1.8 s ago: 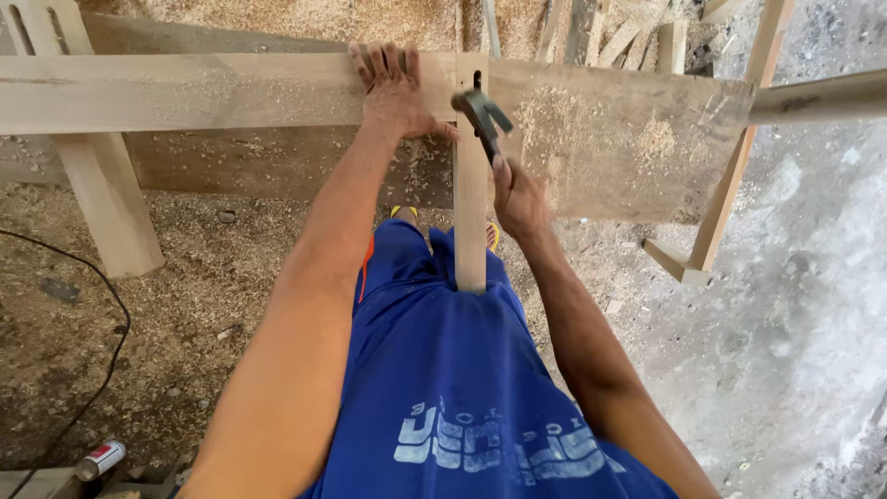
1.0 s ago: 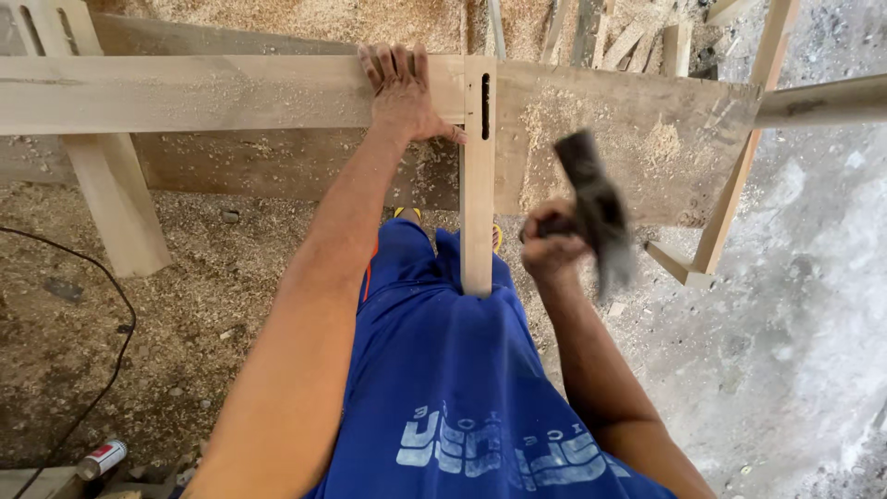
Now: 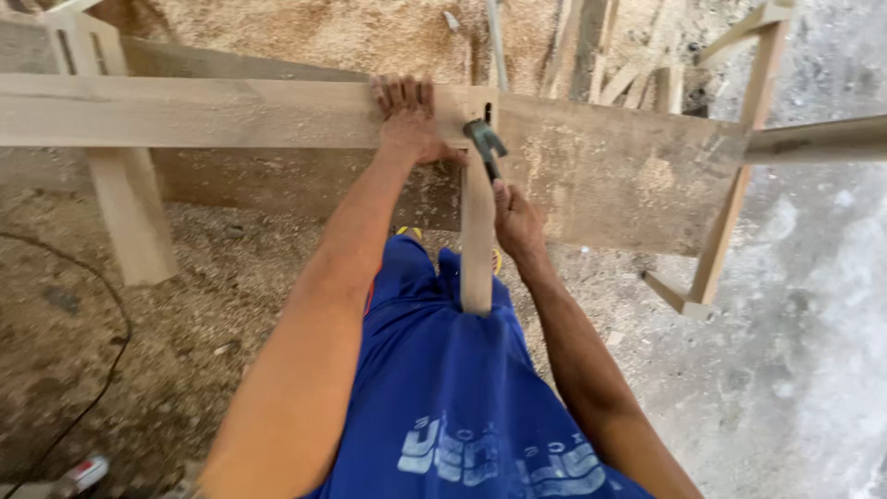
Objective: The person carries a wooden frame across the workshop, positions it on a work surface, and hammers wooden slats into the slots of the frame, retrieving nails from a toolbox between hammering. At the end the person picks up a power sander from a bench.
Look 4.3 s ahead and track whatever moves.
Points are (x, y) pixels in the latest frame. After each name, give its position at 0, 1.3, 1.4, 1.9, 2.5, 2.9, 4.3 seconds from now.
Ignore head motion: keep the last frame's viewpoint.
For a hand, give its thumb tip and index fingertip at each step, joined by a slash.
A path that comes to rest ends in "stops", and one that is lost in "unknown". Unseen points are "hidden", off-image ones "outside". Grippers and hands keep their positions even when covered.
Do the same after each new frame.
black claw hammer: (491, 162) (480, 140) (476, 139) (452, 120) (499, 132) (577, 154) (323, 111)
wooden frame, long board with attached leg: (274, 114) (238, 108) (236, 110) (232, 105) (278, 109) (368, 113) (408, 113)
left hand: (472, 159)/(427, 67) (438, 164)/(417, 111) (423, 150)/(388, 104) (307, 111)/(260, 147) (367, 163)/(352, 136) (443, 132)/(432, 128) (189, 176)/(174, 181)
right hand: (497, 184)/(499, 199) (464, 170)/(503, 142) (463, 164)/(502, 136) (458, 140)/(466, 79) (513, 141)/(513, 88) (587, 165)/(591, 114) (319, 133)/(321, 104)

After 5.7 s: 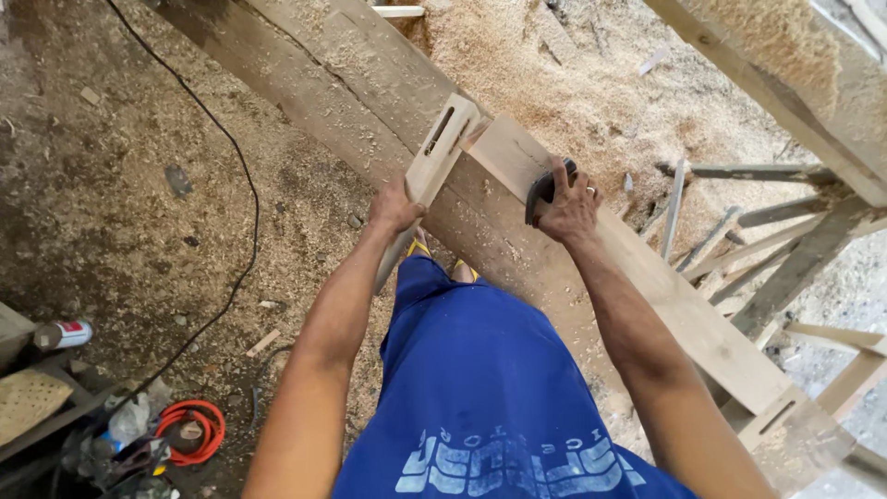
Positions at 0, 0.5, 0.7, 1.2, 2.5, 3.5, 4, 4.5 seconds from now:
black claw hammer: (561, 201) (553, 206) (553, 207) (551, 212) (508, 65) (505, 85) (512, 49) (477, 51)
short slotted wooden leg: (420, 183) (424, 183) (425, 182) (423, 181) (416, 201) (422, 206) stops
left hand: (426, 210)/(400, 174) (429, 209)/(406, 185) (427, 210)/(406, 185) (424, 211)/(403, 180) (493, 170)/(437, 152) (499, 173)/(446, 148) (475, 143)/(485, 183) (476, 143)/(492, 176)
right hand: (536, 208)/(555, 154) (528, 214)/(547, 157) (528, 214)/(546, 159) (521, 222)/(555, 161) (452, 70)/(466, 74) (462, 102)/(467, 101) (468, 60)/(467, 58) (443, 99)/(441, 100)

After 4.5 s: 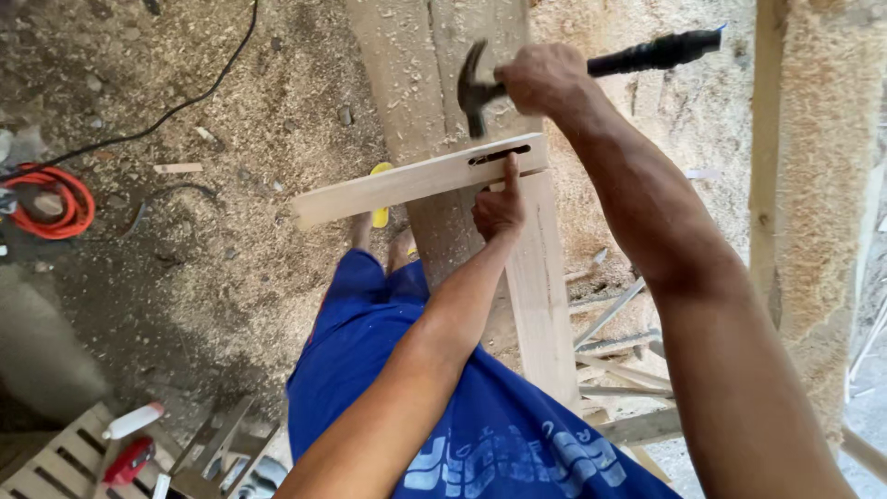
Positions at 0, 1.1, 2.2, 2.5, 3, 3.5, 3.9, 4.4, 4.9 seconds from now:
black claw hammer: (582, 69) (607, 69) (566, 81) (540, 95) (554, 113) (618, 201) (615, 216) (591, 218) (590, 223)
short slotted wooden leg: (420, 180) (420, 185) (419, 190) (417, 195) stops
left hand: (513, 158)/(504, 191) (511, 163)/(503, 200) (512, 164)/(494, 195) (510, 169)/(491, 193) (512, 173)/(499, 194) (500, 203)/(455, 146) (506, 215)/(462, 153) (504, 215)/(468, 155) (503, 215)/(471, 158)
right hand: (515, 91)/(512, 86) (554, 58)/(552, 61) (508, 86)/(507, 84) (484, 121)/(487, 123) (497, 122)/(501, 122) (602, 190)/(612, 201) (600, 216)/(606, 215) (583, 220)/(587, 218) (579, 218)/(588, 214)

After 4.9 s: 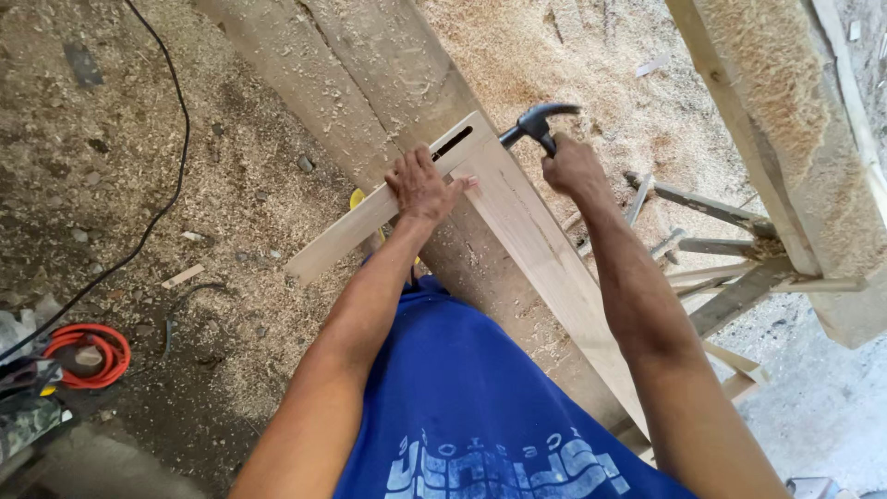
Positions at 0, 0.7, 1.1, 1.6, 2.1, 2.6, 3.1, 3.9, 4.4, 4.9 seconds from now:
black claw hammer: (557, 155) (475, 77) (481, 82) (549, 199) (525, 236) (490, 283) (471, 415) outside outside outside
short slotted wooden leg: (385, 202) (384, 207) (385, 208) (386, 202) (406, 187) (389, 180) stops
left hand: (475, 184)/(422, 146) (482, 180)/(428, 153) (484, 179)/(433, 153) (479, 176)/(482, 131) (466, 176)/(474, 122) (470, 225)/(462, 162) (486, 347)/(491, 340) outside outside outside
right hand: (544, 155)/(552, 147) (435, 107)/(439, 109) (439, 104)/(452, 103) (526, 169)/(538, 169) (511, 225)/(534, 210) (490, 256)/(487, 265) (496, 397)/(492, 396) outside outside outside

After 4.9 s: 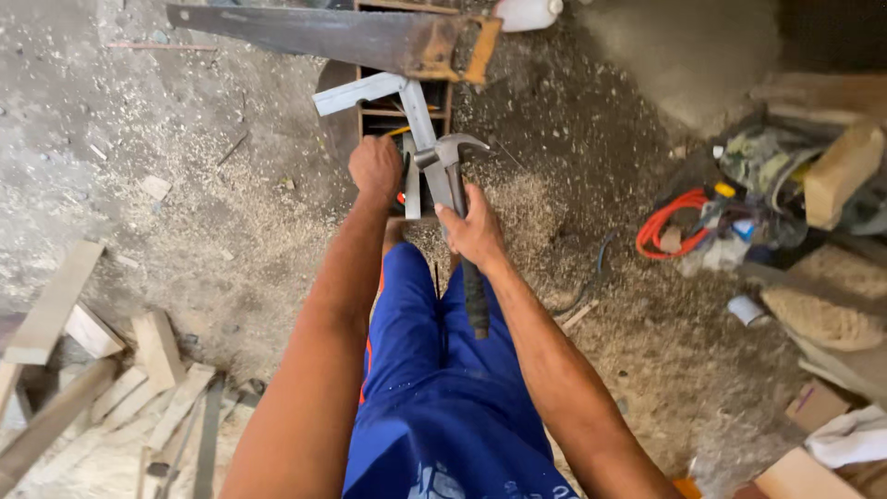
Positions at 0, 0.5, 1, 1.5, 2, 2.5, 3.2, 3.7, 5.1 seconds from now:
black claw hammer: (464, 225) (472, 202) (485, 211) (476, 212) (389, 294) outside outside outside outside
small metal nail: hidden hidden hidden (383, 161) (350, 299) outside outside outside outside
left hand: (390, 134)/(390, 142) (401, 136)/(401, 146) (390, 134)/(382, 143) (388, 140)/(386, 146) (340, 301)/(343, 294) outside outside outside outside
right hand: (433, 198)/(448, 191) (442, 184)/(456, 175) (454, 188)/(467, 184) (460, 196)/(457, 189) (354, 309)/(364, 302) outside outside outside outside

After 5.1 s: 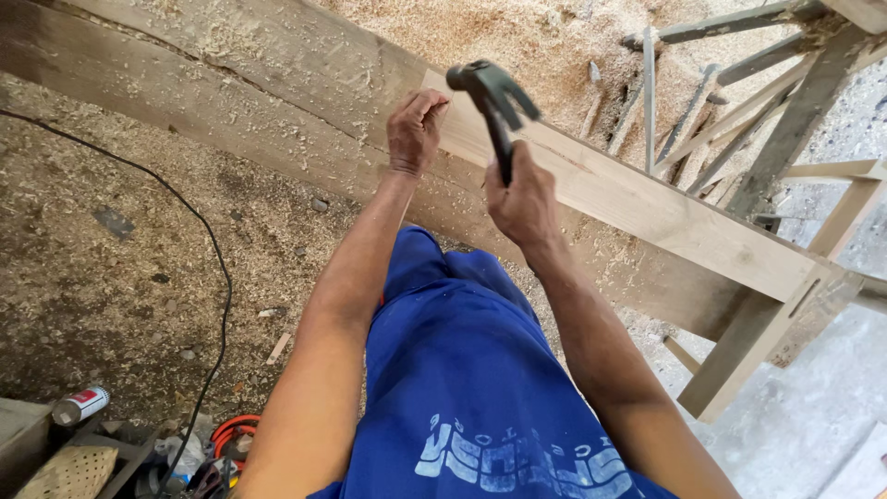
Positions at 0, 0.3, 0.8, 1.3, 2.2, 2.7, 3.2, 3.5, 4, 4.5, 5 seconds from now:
black claw hammer: (506, 159) (509, 156) (501, 157) (499, 158) (562, 154) (608, 182) (594, 188) (520, 134) (540, 127) (564, 128) (546, 129)
left hand: (443, 102)/(444, 98) (443, 104)/(445, 98) (443, 105)/(445, 103) (443, 107)/(443, 101) (477, 125)/(423, 98) (475, 124)/(423, 99) (473, 121)/(421, 94) stops
right hand: (491, 161)/(500, 165) (499, 159)/(508, 164) (492, 164)/(504, 163) (488, 163)/(501, 158) (527, 163)/(531, 165) (540, 166)/(545, 161) (544, 168)/(544, 176) (511, 153)/(522, 156) (516, 149)/(523, 152) (534, 141)/(537, 152) (523, 138)/(534, 128)

